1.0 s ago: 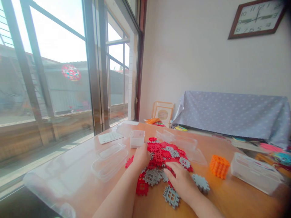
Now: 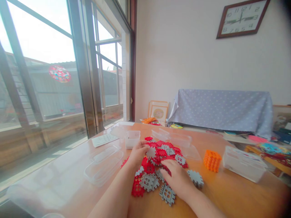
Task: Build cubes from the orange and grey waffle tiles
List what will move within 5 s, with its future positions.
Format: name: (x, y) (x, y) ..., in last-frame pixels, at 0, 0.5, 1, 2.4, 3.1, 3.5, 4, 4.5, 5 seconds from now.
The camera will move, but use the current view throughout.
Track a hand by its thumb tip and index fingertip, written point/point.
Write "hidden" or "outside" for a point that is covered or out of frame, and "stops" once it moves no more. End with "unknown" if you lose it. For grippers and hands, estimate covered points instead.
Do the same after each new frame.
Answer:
solid grey waffle tile: (151, 153) (166, 164) (195, 170) hidden (197, 175) stops
solid grey waffle tile: hidden hidden hidden hidden (158, 160) (158, 160) (159, 158) (159, 159) (163, 146)
left hand: (150, 149)/(148, 143) (166, 158)/(162, 152) (162, 153)/(159, 152) (145, 153)/(146, 155) (151, 158)/(153, 157) (152, 160)/(154, 161) (156, 164)/(152, 161) (156, 154)/(153, 159) (160, 146)/(160, 149)
right hand: (164, 170)/(161, 163) (170, 171)/(166, 155) (200, 176)/(192, 168) (181, 165)/(179, 165) (169, 174)/(167, 176) (169, 174)/(168, 176) (170, 174)/(169, 177) (170, 174)/(169, 176) (171, 162)/(168, 160)

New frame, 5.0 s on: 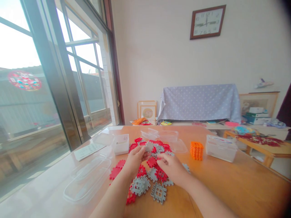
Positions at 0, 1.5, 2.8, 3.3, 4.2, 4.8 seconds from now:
solid grey waffle tile: (149, 147) (179, 160) (182, 169) (182, 169) hidden hidden
solid grey waffle tile: (153, 174) (153, 174) (153, 174) (152, 172) (161, 161) (182, 166)
left hand: (147, 147)/(148, 150) (155, 157)/(154, 156) (145, 169)/(149, 170) (151, 178)/(153, 175) (158, 163)/(155, 159) (157, 161)/(156, 160)
right hand: (159, 161)/(157, 159) (185, 167)/(177, 154) (154, 182)/(156, 182) (158, 173)/(158, 177) (161, 167)/(157, 151) (187, 173)/(179, 156)

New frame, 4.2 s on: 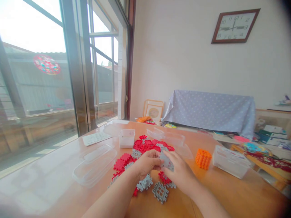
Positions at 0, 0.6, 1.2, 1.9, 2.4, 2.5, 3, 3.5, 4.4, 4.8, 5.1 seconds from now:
solid grey waffle tile: (166, 161) (187, 171) (187, 171) (189, 173) stops
grey lattice waffle tile: (160, 192) (160, 192) (160, 192) (160, 192) (160, 192) (160, 192) (164, 199) hidden hidden hidden hidden
grey lattice waffle tile: (145, 183) (145, 183) (145, 183) (145, 183) (130, 169) (129, 169) hidden hidden hidden hidden hidden
left hand: (165, 162)/(161, 158) (164, 160)/(162, 159) (164, 161)/(163, 161) (142, 145)/(141, 146) (136, 136)/(135, 140) (134, 135)/(134, 140) (130, 134)/(131, 138) (126, 134)/(128, 137) (136, 140)/(137, 144) (137, 150)/(136, 150) (137, 151)/(137, 149)
right hand: (166, 167)/(164, 151) (192, 178)/(185, 160) (192, 182)/(182, 164) (160, 177)/(157, 164) (118, 208)/(115, 180) (117, 202)/(113, 179) (147, 160)/(147, 160) (120, 172)/(118, 158) (150, 146)/(149, 146) (140, 141)/(144, 139) (142, 145)/(144, 145)

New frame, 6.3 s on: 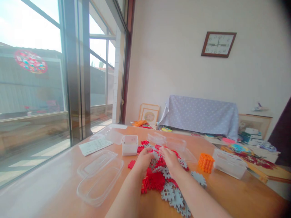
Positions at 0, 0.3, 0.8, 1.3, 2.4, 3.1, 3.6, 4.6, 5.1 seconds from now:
solid grey waffle tile: (154, 156) (156, 161) (151, 154) (160, 154) (187, 163) (201, 174) (199, 176) stops
left hand: (154, 157)/(152, 149) (156, 158)/(155, 153) (150, 152)/(150, 147) (158, 157)/(158, 153) (175, 163)/(171, 162) (175, 163)/(171, 162) (173, 161)/(169, 161) (154, 166)/(155, 166) (149, 153)/(148, 153)
right hand: (162, 148)/(159, 149) (167, 156)/(164, 155) (163, 171)/(161, 167) (169, 164)/(166, 156) (189, 172)/(185, 159) (205, 181)/(199, 168) (204, 184)/(197, 170) (182, 204)/(172, 191) (180, 177)/(178, 183)

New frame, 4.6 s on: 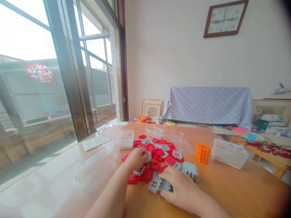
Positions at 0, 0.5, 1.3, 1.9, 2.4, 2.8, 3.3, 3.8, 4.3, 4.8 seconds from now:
left hand: (145, 158)/(146, 158) (140, 146)/(139, 147) (146, 145)/(145, 144) (153, 149)/(156, 140) (154, 153)/(158, 146) (152, 153)/(154, 145) (146, 156)/(152, 154) (149, 143)/(149, 142) (155, 144)/(151, 144) (150, 143)/(150, 144)
right hand: (166, 192)/(159, 180) (165, 167)/(165, 173) (163, 182)/(159, 178) (163, 185)/(163, 183) (165, 182)/(164, 181) (166, 182)/(166, 181) (168, 182)/(165, 179) (167, 182)/(166, 181) stops

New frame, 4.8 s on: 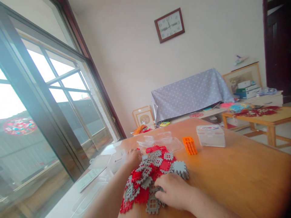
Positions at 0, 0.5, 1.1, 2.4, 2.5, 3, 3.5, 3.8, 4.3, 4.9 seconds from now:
solid grey waffle tile: hidden (144, 155) (148, 157) (179, 165) (179, 164) (179, 165) (182, 162) (183, 161) stops
stack of grey waffle tiles: (180, 170) (180, 170) (180, 170) (180, 170) (180, 170) (180, 170) (183, 168) (184, 166) stops
left hand: (140, 157)/(141, 158) (143, 158)/(143, 160) (144, 157)/(144, 159) (162, 160)/(171, 164) stops
right hand: (158, 195)/(159, 193) (158, 194)/(158, 192) (161, 170)/(157, 168) (182, 171)/(176, 161) (182, 173)/(176, 163) (184, 157)/(187, 163) (182, 155)/(187, 162) (183, 154)/(188, 161) (183, 154)/(188, 162) (190, 160)/(195, 167)

